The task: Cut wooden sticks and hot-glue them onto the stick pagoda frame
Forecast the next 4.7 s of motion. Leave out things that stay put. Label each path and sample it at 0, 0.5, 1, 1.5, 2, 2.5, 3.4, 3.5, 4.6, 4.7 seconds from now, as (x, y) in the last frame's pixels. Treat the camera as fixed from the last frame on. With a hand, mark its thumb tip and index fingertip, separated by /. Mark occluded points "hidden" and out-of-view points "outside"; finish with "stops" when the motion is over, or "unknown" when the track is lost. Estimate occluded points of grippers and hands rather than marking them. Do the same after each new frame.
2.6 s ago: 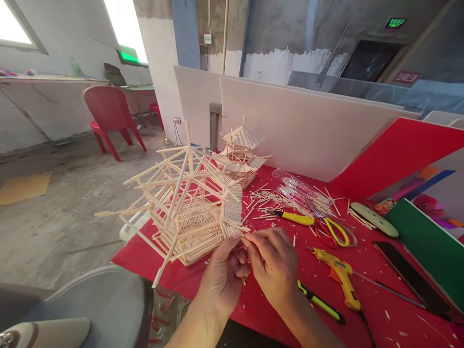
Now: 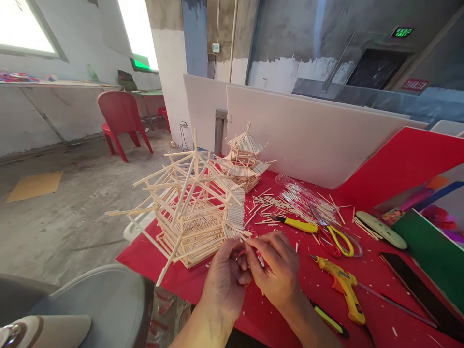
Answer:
black and yellow snips: (318, 310) (318, 310) (318, 310) (318, 310) (326, 329) (313, 318) (312, 311) (307, 300) (319, 313) (319, 313)
yellow-handled cutter: (297, 224) (297, 224) (297, 224) (297, 224) (297, 224) (297, 224) (297, 224) (297, 224) (289, 274) (288, 275)
short wooden stick: (244, 241) (244, 241) (246, 244) (266, 268) (278, 286) (267, 278) (267, 274) (261, 275) (269, 268) (270, 272)
left hand: (242, 239)/(240, 244) (242, 239)/(239, 246) (246, 243)/(241, 249) (268, 264)/(261, 263) (284, 286)/(275, 279) (273, 283)/(268, 275) (271, 278)/(267, 279) (267, 277)/(263, 277) (281, 271)/(278, 275) (283, 275)/(278, 280)
right hand: (252, 245)/(246, 242) (251, 247)/(247, 244) (252, 248)/(248, 247) (294, 292)/(292, 281) (295, 334)/(306, 293) (298, 333)/(305, 292) (307, 332)/(303, 281) (300, 319)/(302, 277) (307, 277)/(293, 262) (307, 279)/(292, 265)

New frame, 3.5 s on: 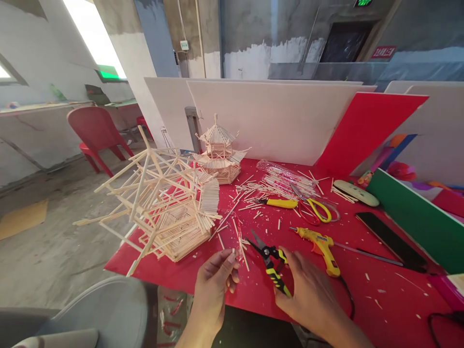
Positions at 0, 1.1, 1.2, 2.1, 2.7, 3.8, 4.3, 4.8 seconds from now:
yellow-handled cutter: (279, 203) (266, 249) (265, 249) (268, 254) (265, 258) (278, 212) stops
short wooden stick: (235, 253) (238, 246) (238, 248) (240, 247) (238, 253) (231, 241) (224, 235) (221, 231)
left hand: (239, 253)/(238, 255) (247, 245)/(248, 250) (247, 248)/(248, 254) (247, 251)/(245, 252) (250, 258)/(248, 259) (233, 241)/(231, 238) (227, 236)/(223, 237) (225, 231)/(220, 237)
right hand: (283, 286)/(282, 250) (277, 247)/(264, 237) (277, 249)/(263, 239) (285, 244)/(272, 234) (276, 254)/(262, 244) (322, 247)/(325, 241) (323, 262)/(334, 260) (260, 251)/(254, 246)

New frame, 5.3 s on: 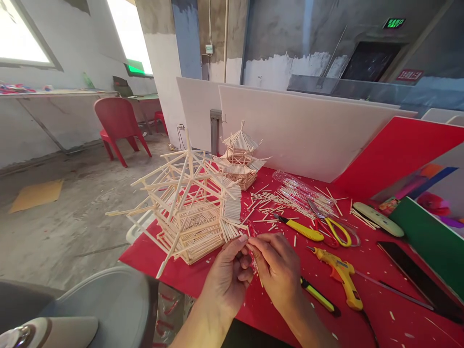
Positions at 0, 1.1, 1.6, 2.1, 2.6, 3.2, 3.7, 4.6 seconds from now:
yellow hot glue gun: (341, 268) (341, 268) (341, 268) (341, 268) (339, 267) (337, 246) (301, 247) (269, 228)
short wooden stick: (245, 241) (242, 233) (243, 233) (244, 235) (264, 254) (258, 260) (254, 260) (243, 237)
left hand: (246, 238)/(241, 245) (240, 234)/(238, 238) (241, 233)/(239, 239) (243, 233)/(238, 240) (263, 253)/(252, 253) (257, 260)/(251, 256) (253, 262)/(249, 257) (245, 237)/(243, 240)
right hand: (256, 245)/(247, 240) (248, 238)/(243, 236) (248, 237)/(245, 236) (257, 241)/(254, 236) (348, 283)/(347, 282) (329, 274)/(332, 260) (292, 258)/(307, 256) (278, 233)/(285, 230)

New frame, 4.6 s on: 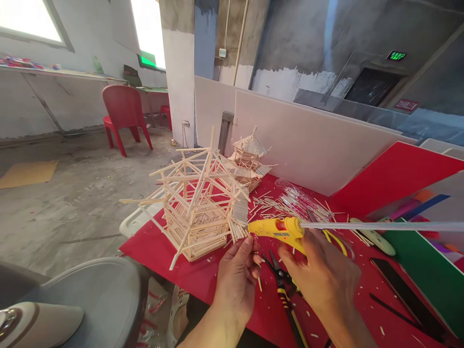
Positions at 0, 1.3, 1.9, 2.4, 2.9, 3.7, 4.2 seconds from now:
yellow hot glue gun: (283, 230) (282, 230) (306, 234) (372, 283) (375, 300) (356, 282) (356, 282)
left hand: (255, 238)/(252, 240) (256, 238)/(253, 242) (254, 234)/(251, 239) (249, 236)/(250, 236) (247, 234)/(246, 237) (243, 233)/(244, 238) (246, 231)/(244, 241)
right hand: (288, 237)/(295, 234) (291, 237)/(294, 233) (291, 243)/(313, 242) (364, 290)/(370, 307) (350, 286)/(349, 280) (255, 240)/(253, 235) (253, 239)/(252, 235)

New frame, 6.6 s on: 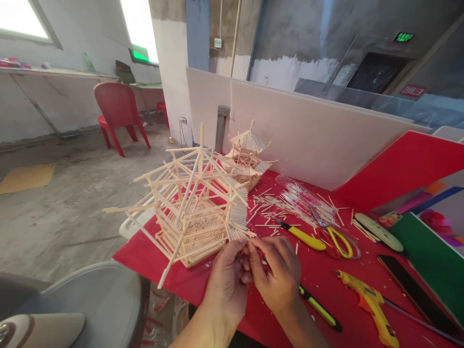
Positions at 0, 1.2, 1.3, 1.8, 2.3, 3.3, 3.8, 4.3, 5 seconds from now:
short wooden stick: hidden hidden hidden hidden hidden (270, 269) (275, 260) (277, 268) (262, 279)
left hand: (247, 240)/(243, 248) (245, 241)/(243, 249) (245, 240)/(243, 248) (246, 247)/(245, 248) (234, 265)/(226, 278) (276, 278)/(280, 275) (278, 264)/(280, 265) (284, 270)/(276, 270) (262, 277)/(262, 288)
right hand: (254, 247)/(251, 240) (253, 248)/(251, 242) (253, 248)/(251, 242) (268, 257)/(264, 247) (277, 276)/(273, 275) (300, 284)/(295, 274) (288, 249)/(288, 252) (288, 273)/(273, 264) (273, 285)/(267, 283)

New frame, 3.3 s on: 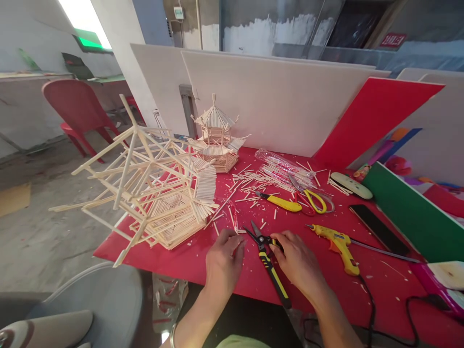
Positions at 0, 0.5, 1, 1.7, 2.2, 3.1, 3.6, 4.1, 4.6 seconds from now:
short wooden stick: (240, 237) (243, 228) (239, 234) (220, 246) (206, 222) (211, 212) stops
left hand: (246, 243)/(249, 240) (246, 231)/(248, 232) (243, 234)/(241, 236) (216, 243)/(221, 253) (202, 223)/(212, 223) (207, 215)/(208, 218) (209, 216)/(209, 220) (209, 214)/(206, 221) (210, 215)/(209, 218)
right hand: (275, 244)/(271, 237) (264, 217)/(265, 220) (250, 236)/(234, 231) (231, 249)/(223, 247) (224, 221)/(222, 221) (216, 214)/(215, 216) (212, 213)/(213, 217) (210, 213)/(216, 220) (212, 211)/(219, 209)

